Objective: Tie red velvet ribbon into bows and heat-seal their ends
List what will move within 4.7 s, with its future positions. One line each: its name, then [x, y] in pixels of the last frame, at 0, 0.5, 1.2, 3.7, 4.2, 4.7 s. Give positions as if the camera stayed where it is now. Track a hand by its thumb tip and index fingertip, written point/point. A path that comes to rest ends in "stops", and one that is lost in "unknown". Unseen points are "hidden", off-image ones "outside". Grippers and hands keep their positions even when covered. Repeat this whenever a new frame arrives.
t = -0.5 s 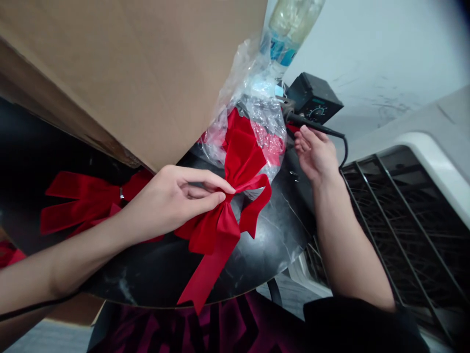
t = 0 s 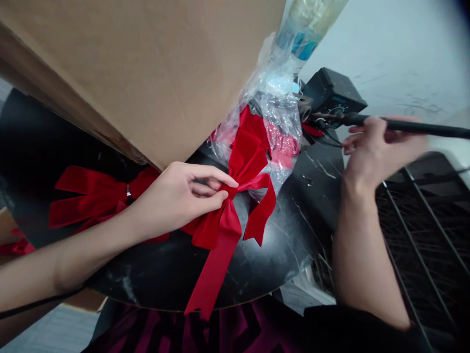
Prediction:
black soldering iron: [378, 123] [315, 226] [299, 214] hidden [284, 229] hidden
right hand: [375, 116]/[365, 124] [304, 211]/[288, 221] [279, 204]/[278, 203] unknown

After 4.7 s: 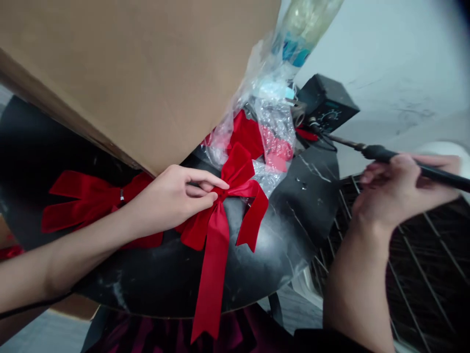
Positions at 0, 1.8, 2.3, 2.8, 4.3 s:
red velvet bow: [117, 197] [105, 216] hidden hidden [215, 216]

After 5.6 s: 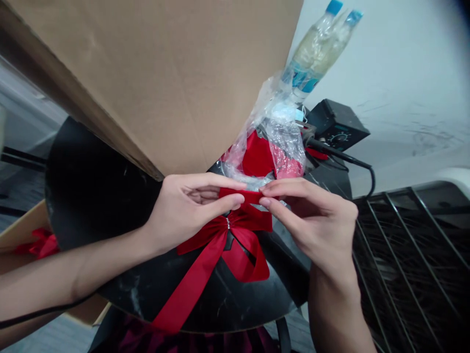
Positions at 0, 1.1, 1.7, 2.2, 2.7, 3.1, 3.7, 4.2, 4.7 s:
red velvet bow: [228, 225] [238, 243] [241, 229] [238, 222] [243, 220] [244, 220] [250, 219] [249, 220] [252, 224]
short red velvet strip: [247, 197] [379, 205] [261, 232] [242, 214] [241, 209] [245, 211] [249, 210] [249, 213] [252, 216]
left hand: [246, 203]/[251, 188] [238, 225]/[245, 236] [254, 226]/[246, 203] [239, 216]/[240, 189] [243, 219]/[233, 209] [246, 214]/[231, 210] [245, 212]/[238, 203] [242, 204]/[236, 200] [247, 216]/[236, 200]
right hand: [262, 202]/[264, 194] [363, 215]/[369, 214] [274, 231]/[278, 235] [258, 223]/[261, 230] [245, 214]/[246, 220] [250, 220]/[251, 219] [255, 220]/[264, 227] [253, 220]/[260, 225] [257, 225]/[268, 232]

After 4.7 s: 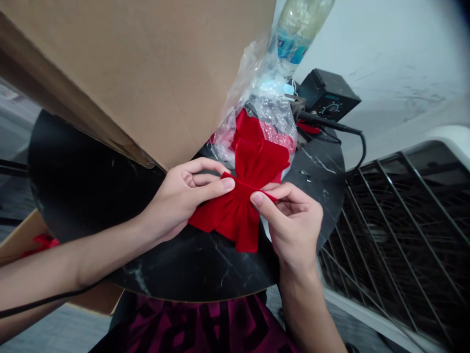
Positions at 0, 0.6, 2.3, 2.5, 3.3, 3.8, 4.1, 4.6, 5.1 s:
red velvet bow: [243, 192] [242, 194] [239, 211] [234, 205] [235, 203] [234, 203] [233, 206] stops
left hand: [239, 187]/[227, 174] [237, 199]/[234, 190] [240, 205]/[223, 185] [236, 197]/[217, 181] [237, 196]/[222, 184] [239, 201]/[226, 188] [238, 209]/[223, 188] [237, 223]/[230, 189] [240, 217]/[233, 190]
right hand: [250, 196]/[261, 201] [247, 197]/[257, 200] [233, 327]/[226, 321] unknown

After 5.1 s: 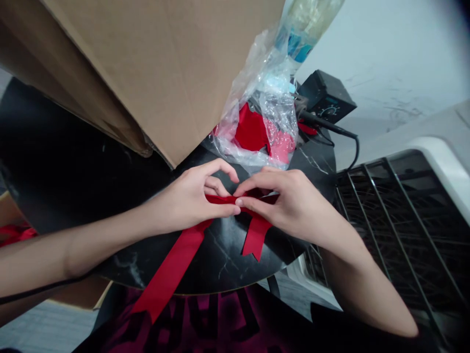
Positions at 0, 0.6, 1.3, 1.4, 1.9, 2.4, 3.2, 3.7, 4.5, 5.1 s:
red velvet bow: [237, 202] [239, 193] [239, 178] [238, 178] [235, 177] [234, 173] [241, 187] [239, 190] [235, 188] [233, 188]
black soldering iron: [325, 125] [325, 125] [325, 125] [325, 125] [325, 125] [325, 125] [325, 125] [325, 125] [325, 124] [389, 131]
left hand: [244, 211]/[237, 184] [245, 195]/[231, 176] [244, 182]/[235, 160] [243, 181]/[236, 158] [238, 180]/[222, 166] [235, 176]/[222, 164] [239, 194]/[225, 172] [240, 197]/[227, 176] [237, 187]/[240, 185] [233, 188]/[238, 187]
right hand: [243, 199]/[238, 199] [260, 208]/[260, 216] [233, 204]/[244, 196] [230, 199]/[232, 196] [234, 229]/[231, 218] [224, 249]/[229, 241] [282, 222]/[284, 221] [255, 204]/[252, 203] [307, 122]/[312, 121] [377, 120]/[384, 128]

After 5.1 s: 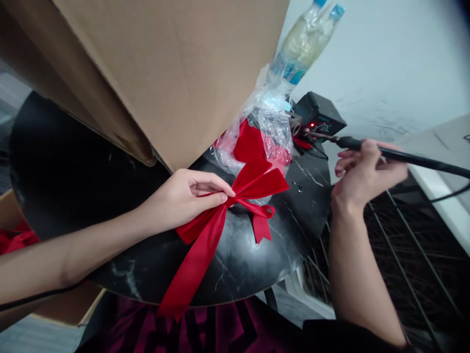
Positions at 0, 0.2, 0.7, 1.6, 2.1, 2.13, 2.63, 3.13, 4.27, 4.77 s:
black soldering iron: [375, 150] [367, 185] [303, 231] [282, 220] [275, 219] [275, 219] [267, 227] [265, 226] hidden [364, 162]
left hand: [232, 198]/[237, 197] [229, 198]/[237, 195] [222, 197]/[233, 195] stops
right hand: [363, 140]/[370, 147] [366, 180]/[361, 184] [289, 214]/[285, 210] [261, 214]/[267, 208] [254, 213]/[261, 207] [253, 213]/[260, 207] [259, 219]/[265, 224] [250, 222]/[256, 217] unknown

